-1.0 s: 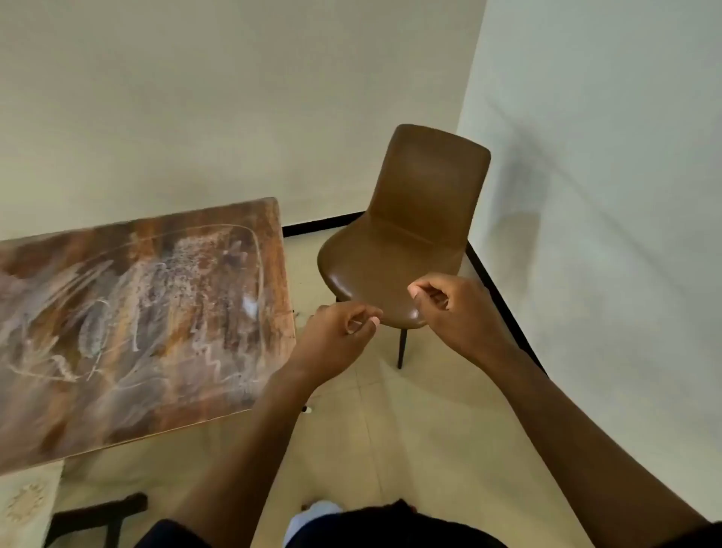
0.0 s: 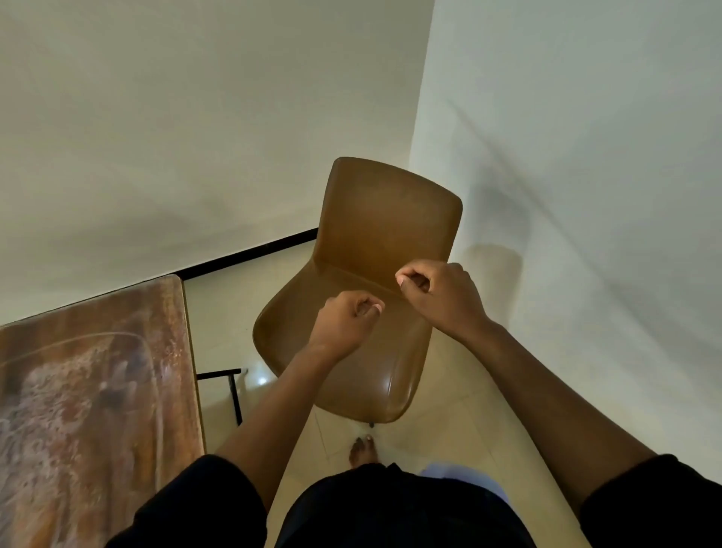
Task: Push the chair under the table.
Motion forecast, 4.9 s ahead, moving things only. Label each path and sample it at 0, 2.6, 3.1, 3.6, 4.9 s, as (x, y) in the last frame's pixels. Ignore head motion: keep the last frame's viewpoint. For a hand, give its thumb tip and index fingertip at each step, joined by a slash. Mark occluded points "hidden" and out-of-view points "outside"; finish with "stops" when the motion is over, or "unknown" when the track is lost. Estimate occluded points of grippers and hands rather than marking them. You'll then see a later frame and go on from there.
brown leather chair: (361, 282) (371, 292) (356, 339) (350, 370) (329, 384)
right hand: (401, 278)/(398, 277) (321, 228)/(320, 210) (323, 255)/(320, 239) (330, 289)/(335, 275) (341, 310)/(341, 307)

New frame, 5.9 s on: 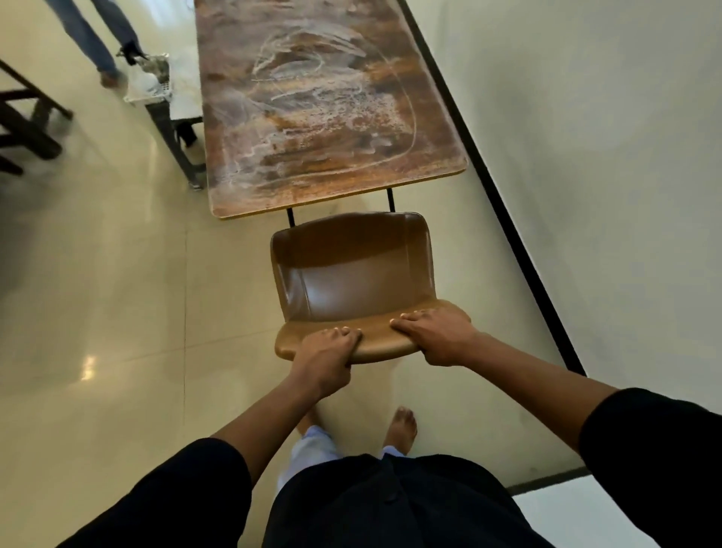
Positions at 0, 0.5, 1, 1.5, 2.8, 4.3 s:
left hand: (345, 356)/(358, 326) (351, 351)/(364, 320) (368, 360)/(374, 327) (406, 283)/(412, 274) (582, 82)/(590, 77) outside
right hand: (422, 344)/(389, 320) (424, 338)/(390, 321) (425, 346)/(403, 326) (430, 292)/(425, 284) (655, 69)/(646, 76) outside

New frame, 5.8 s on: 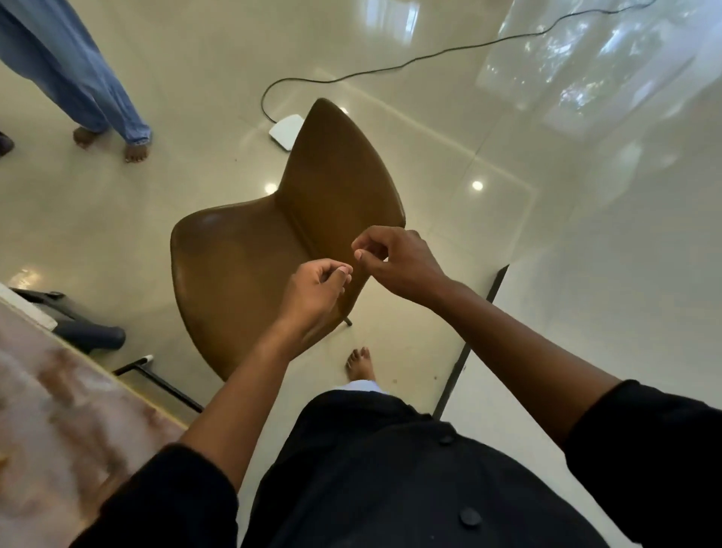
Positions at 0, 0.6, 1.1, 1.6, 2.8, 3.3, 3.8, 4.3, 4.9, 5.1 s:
brown leather chair: (288, 243) (288, 243) (298, 239) (301, 242) (249, 278) (220, 279) (213, 284) (209, 280) (203, 278) (201, 280)
left hand: (344, 265)/(353, 269) (350, 221)/(352, 231) (351, 235)/(358, 255) (354, 239)/(356, 249) (305, 274)/(320, 284) (272, 274)/(285, 281) (259, 274)/(275, 279) (225, 221)/(244, 231) (265, 205)/(235, 215) (263, 209)/(231, 215)
right hand: (357, 250)/(354, 251) (338, 191)/(331, 192) (328, 175)/(320, 170) (307, 163)/(299, 151) (198, 179)/(199, 173) (154, 181)/(153, 175) (140, 187)/(141, 185) (194, 194)/(193, 196) (187, 143)/(182, 178) (186, 145)/(182, 179)

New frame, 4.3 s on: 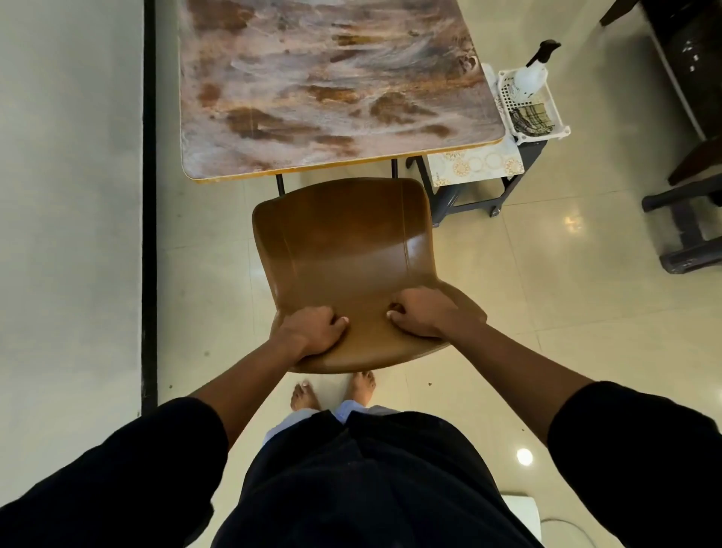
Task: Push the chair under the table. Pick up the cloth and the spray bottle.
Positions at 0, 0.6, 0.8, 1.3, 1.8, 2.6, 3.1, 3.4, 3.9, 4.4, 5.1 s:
brown leather chair: (355, 280) (354, 272) (354, 269) (352, 268) (352, 270) (352, 265) (327, 257) stops
left hand: (347, 315)/(334, 326) (319, 357)/(338, 325) (315, 351)/(338, 321) (304, 351)/(331, 320) (302, 356)/(327, 324) (338, 382)/(330, 333) (365, 325)/(379, 318) (435, 307)/(451, 303) (631, 272)/(630, 270) (710, 182)/outside outside
right hand: (388, 312)/(397, 314) (434, 347)/(405, 314) (430, 343)/(402, 312) (422, 346)/(402, 320) (419, 351)/(393, 323) (409, 357)/(395, 323) (406, 325)/(407, 311) (492, 308)/(476, 304) (691, 286)/(670, 289) outside outside

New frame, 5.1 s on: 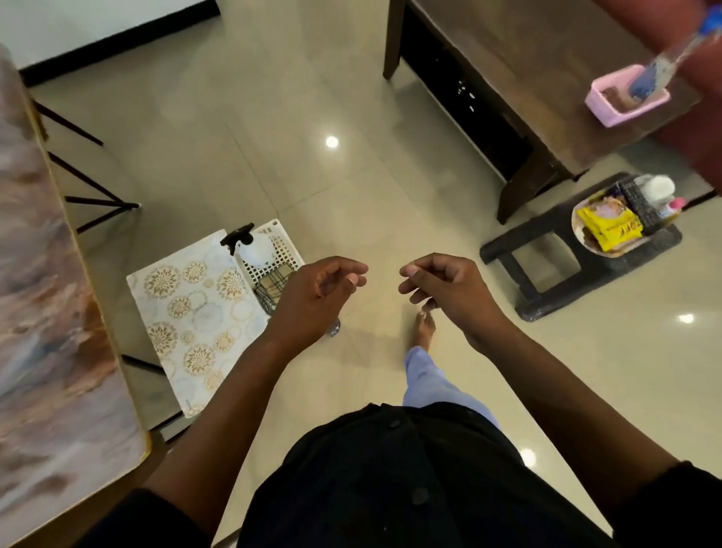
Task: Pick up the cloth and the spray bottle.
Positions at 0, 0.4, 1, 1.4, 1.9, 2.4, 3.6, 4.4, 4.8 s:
left hand: (349, 276)/(364, 270) (369, 176)/(379, 167) (283, 67)/(290, 57) (227, 24)/(230, 15) (175, 40)/(171, 34) (132, 91)/(124, 89) (225, 183)/(216, 193) (288, 261)/(285, 268) (287, 261)/(281, 270)
right hand: (413, 269)/(406, 276) (414, 161)/(412, 172) (319, 45)/(318, 52) (246, 2)/(249, 13) (175, 1)/(180, 10) (88, 58)/(95, 66) (159, 225)/(164, 227) (250, 280)/(265, 282) (260, 282)/(268, 284)

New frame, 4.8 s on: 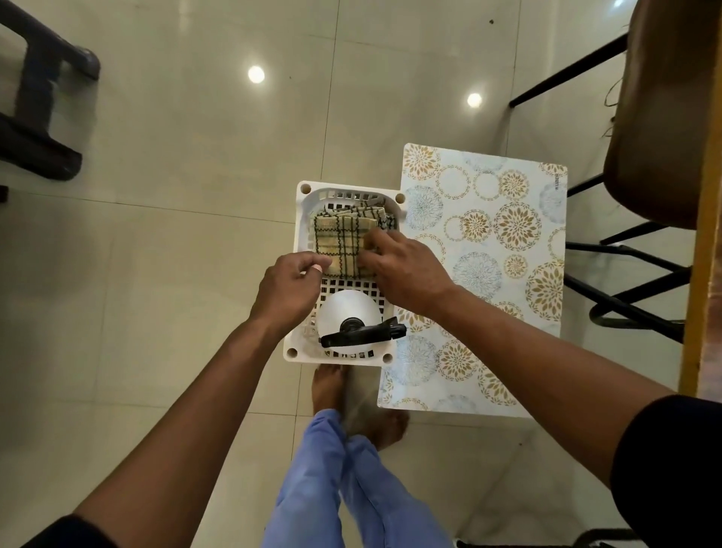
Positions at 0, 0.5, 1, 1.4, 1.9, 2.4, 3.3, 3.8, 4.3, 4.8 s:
folded plaid cloth: (347, 242) (336, 227) (280, 212) (288, 237) (354, 276) (446, 230) (449, 262) (558, 368) outside outside
white spray bottle with black trigger: (350, 322) (350, 322) (350, 322) (350, 322) (350, 322) (350, 322) (345, 326) (352, 415) hidden hidden
left hand: (313, 266)/(333, 262) (297, 245)/(305, 238) (318, 239)/(262, 166) (261, 241)/(275, 208) (297, 246)/(329, 232) (349, 372)/(343, 294) (375, 324)/(369, 275) (418, 417)/(445, 375) unknown
right hand: (376, 272)/(367, 260) (360, 234)/(355, 228) (284, 200)/(291, 195) (291, 222)/(342, 163) (369, 264)/(356, 250) (438, 247)/(450, 220) (440, 272)/(457, 255) (559, 389)/(578, 354) outside outside

